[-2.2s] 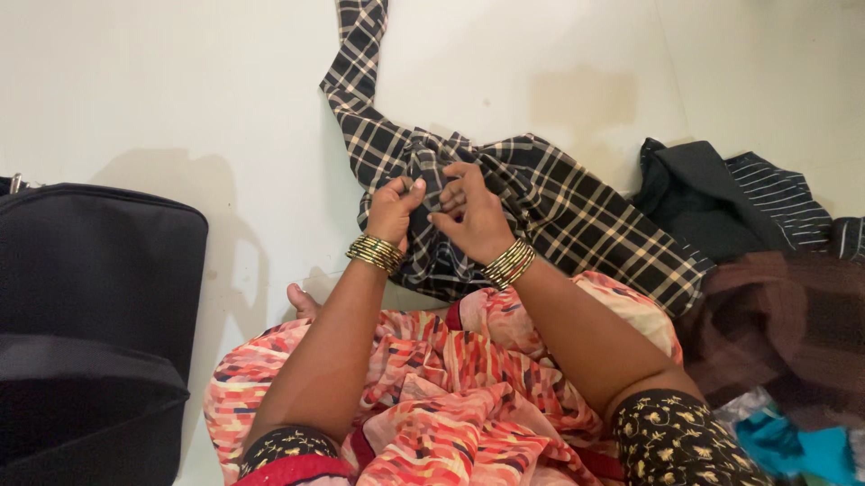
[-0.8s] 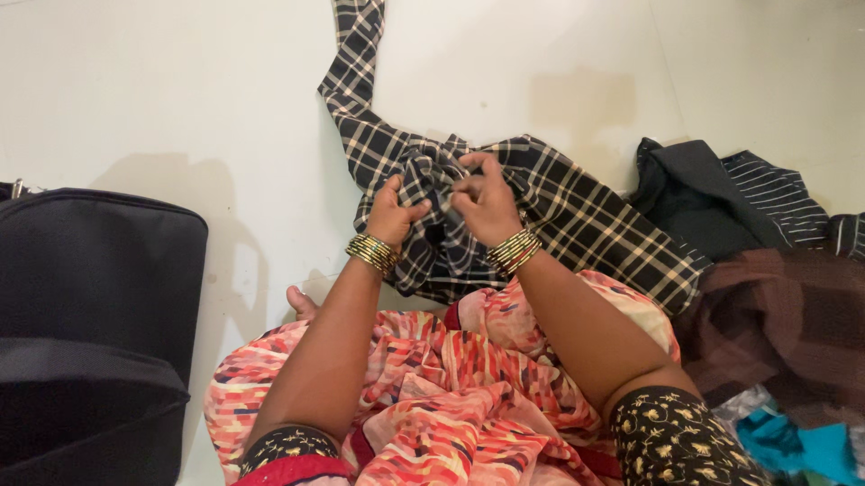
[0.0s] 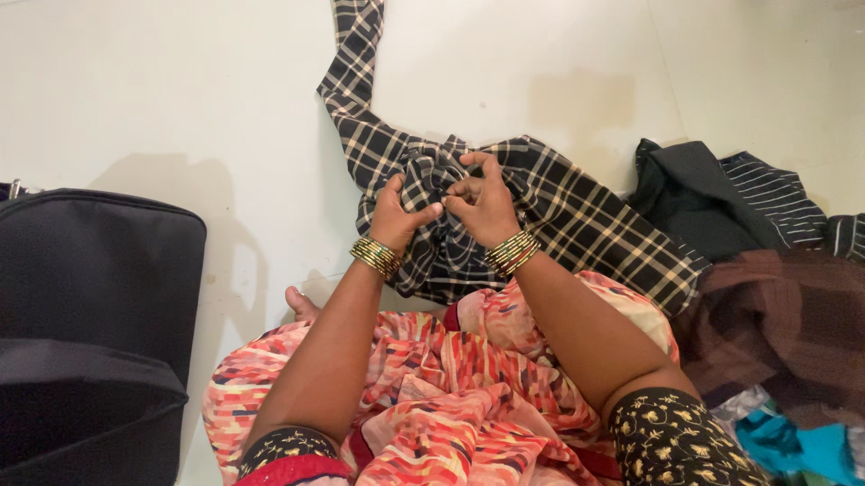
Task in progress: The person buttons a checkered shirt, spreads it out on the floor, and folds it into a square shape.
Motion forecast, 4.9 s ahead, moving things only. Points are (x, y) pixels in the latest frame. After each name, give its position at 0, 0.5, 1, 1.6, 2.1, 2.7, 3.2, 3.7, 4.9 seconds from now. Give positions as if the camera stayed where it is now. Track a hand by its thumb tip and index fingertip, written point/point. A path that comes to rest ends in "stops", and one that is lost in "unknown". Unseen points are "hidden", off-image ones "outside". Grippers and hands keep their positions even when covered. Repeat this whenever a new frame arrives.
black and cream checkered shirt: (454, 209) (455, 210) (455, 210) (456, 209) (458, 211) (458, 210) (461, 207) (457, 215) (454, 228)
left hand: (442, 207)/(427, 176) (440, 205)/(421, 180) (440, 206)/(419, 184) (438, 206)/(411, 182) (435, 202)/(403, 188) (444, 225)/(430, 194) (441, 251)/(449, 227) (450, 280)/(458, 253) (399, 225)/(394, 201)
right hand: (447, 198)/(465, 160) (451, 199)/(468, 162) (450, 197)/(463, 163) (447, 205)/(460, 163) (443, 212)/(445, 165) (456, 181)/(468, 154) (454, 261)/(445, 255) (446, 189)/(449, 172) (548, 195)/(548, 156)

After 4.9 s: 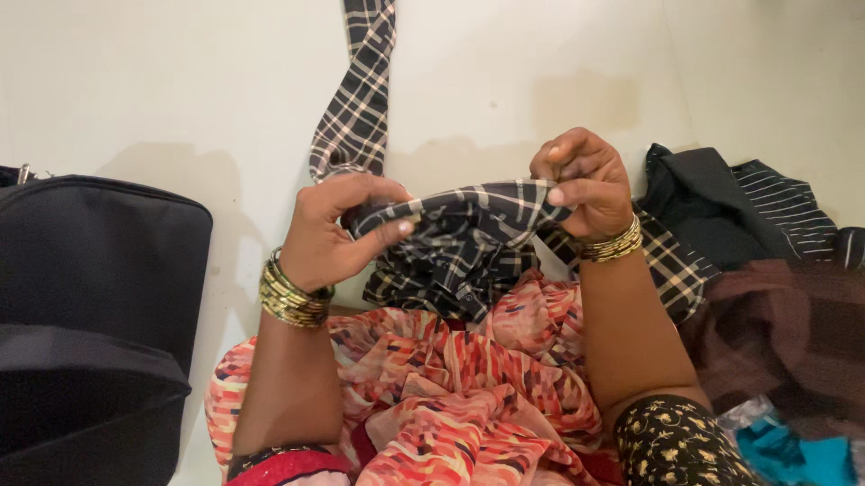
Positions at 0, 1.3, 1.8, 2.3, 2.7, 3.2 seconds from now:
black and cream checkered shirt: (459, 229) (455, 217) (457, 199) (453, 201) (451, 209) (446, 208)
left hand: (405, 225)/(400, 201) (327, 149)/(329, 142) (443, 248)/(441, 222) (449, 268)/(446, 237) (387, 170)/(372, 169) (359, 155)/(353, 147)
right hand: (553, 198)/(555, 159) (526, 157)/(533, 132) (458, 269)/(446, 247) (456, 194)/(454, 176) (493, 160)/(496, 142) (496, 137)/(503, 125)

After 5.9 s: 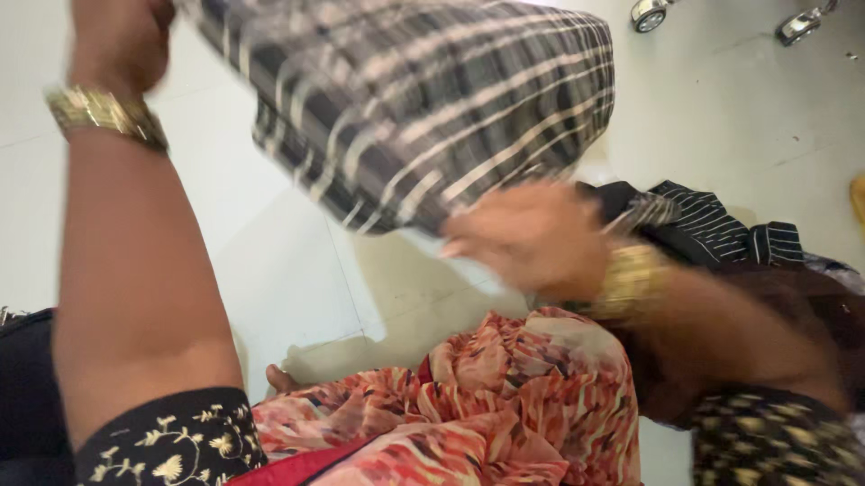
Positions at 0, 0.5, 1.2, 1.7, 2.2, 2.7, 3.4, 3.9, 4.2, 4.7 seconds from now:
black and cream checkered shirt: (426, 101) (410, 162) (428, 160) (419, 162) (432, 165) (430, 164) (437, 174) (437, 176) (438, 177) (431, 181)
left hand: (201, 31)/outside (369, 249)/(330, 208) (354, 285)/(329, 215) (341, 293)/(314, 217) (338, 300)/(313, 225) (345, 290)/(321, 217) (374, 290)/(372, 280) (376, 284)/(373, 272) (381, 285)/(375, 273) (381, 280)/(376, 277)
right hand: (461, 255)/(459, 238) (427, 303)/(420, 275) (351, 273)/(339, 235) (546, 128)/(572, 117) (359, 165)/(350, 138) (583, 193)/(575, 174) (605, 255)/(601, 233) (617, 203)/(619, 206) (590, 252)/(583, 228) (639, 249)/(632, 230)

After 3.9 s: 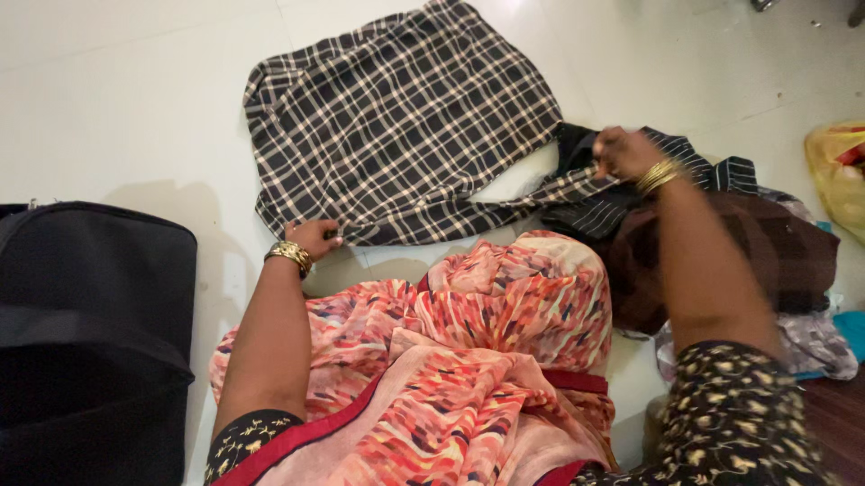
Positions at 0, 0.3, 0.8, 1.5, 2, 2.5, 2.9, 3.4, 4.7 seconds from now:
black and cream checkered shirt: (399, 124) (401, 126) (392, 130) (395, 132) (393, 133) (393, 138) (394, 143) (400, 147) (383, 139)
left hand: (340, 242)/(337, 229) (344, 243)/(338, 230) (343, 238)/(339, 235) (332, 223)/(325, 232) (339, 227)/(332, 232) (341, 249)/(330, 237) (336, 263)/(322, 257) (328, 242)/(313, 205) (384, 299)/(418, 249)
right hand: (590, 152)/(593, 156) (561, 206)/(555, 180) (611, 202)/(606, 181) (485, 171)/(483, 174) (444, 212)/(453, 207) (448, 229)/(463, 221) (463, 261)/(461, 258) (465, 233)/(455, 210) (528, 97)/(535, 91)

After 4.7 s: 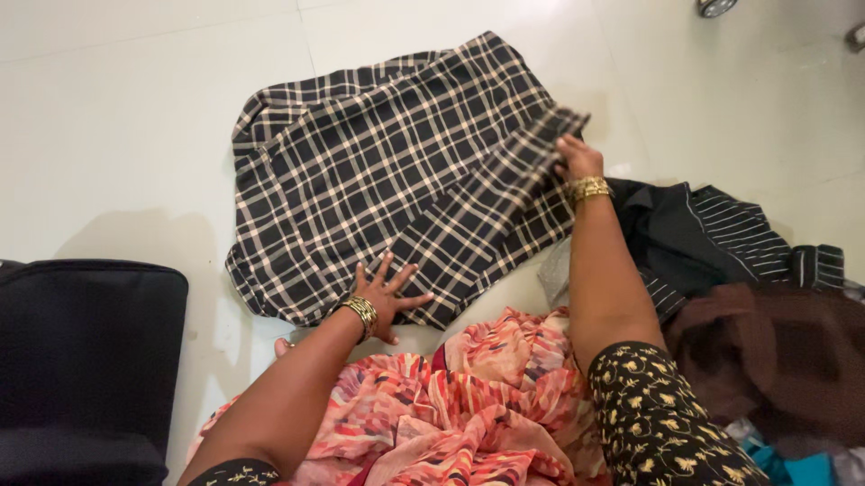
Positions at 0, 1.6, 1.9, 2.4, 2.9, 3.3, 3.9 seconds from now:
black and cream checkered shirt: (403, 182) (385, 154) (357, 175) (368, 186) (378, 183) (376, 182) (352, 174)
left hand: (393, 350)/(431, 298) (305, 188)/(280, 151) (298, 198)/(273, 164) (302, 199)/(272, 166) (302, 198)/(271, 166) (298, 198)/(266, 165) (291, 130)/(291, 126)
right hand: (553, 144)/(561, 137) (406, 9)/outside outside (524, 106)/(531, 103) (493, 109)/(487, 87) (498, 68)/(499, 65) outside

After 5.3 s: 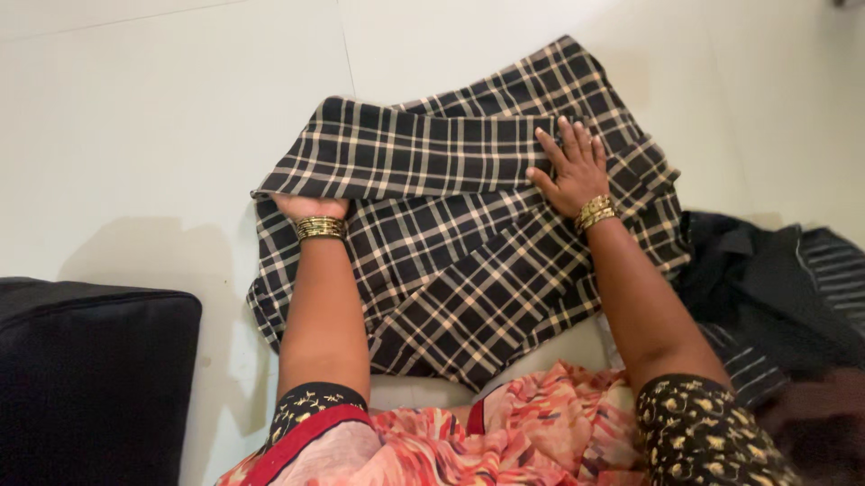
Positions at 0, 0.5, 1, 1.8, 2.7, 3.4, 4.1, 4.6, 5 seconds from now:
black and cream checkered shirt: (466, 216) (471, 224) (465, 239) (444, 212) (464, 204) (463, 209) (456, 205) (458, 200) (470, 228)
left hand: (265, 190)/(297, 156) (250, 170)/(289, 163) (390, 179)/(351, 152) (383, 162)/(347, 123) (439, 232)/(425, 193) (414, 221)/(392, 187) (410, 220)/(387, 187) (406, 221)/(384, 189) (394, 289)/(386, 262)
right hand: (530, 173)/(540, 134) (535, 180)/(547, 142) (534, 192)/(548, 157) (559, 102)/(582, 74) (503, 169)/(518, 129) (497, 168)/(511, 133) (551, 176)/(569, 148) (562, 177)/(588, 142) (558, 198)/(575, 168)

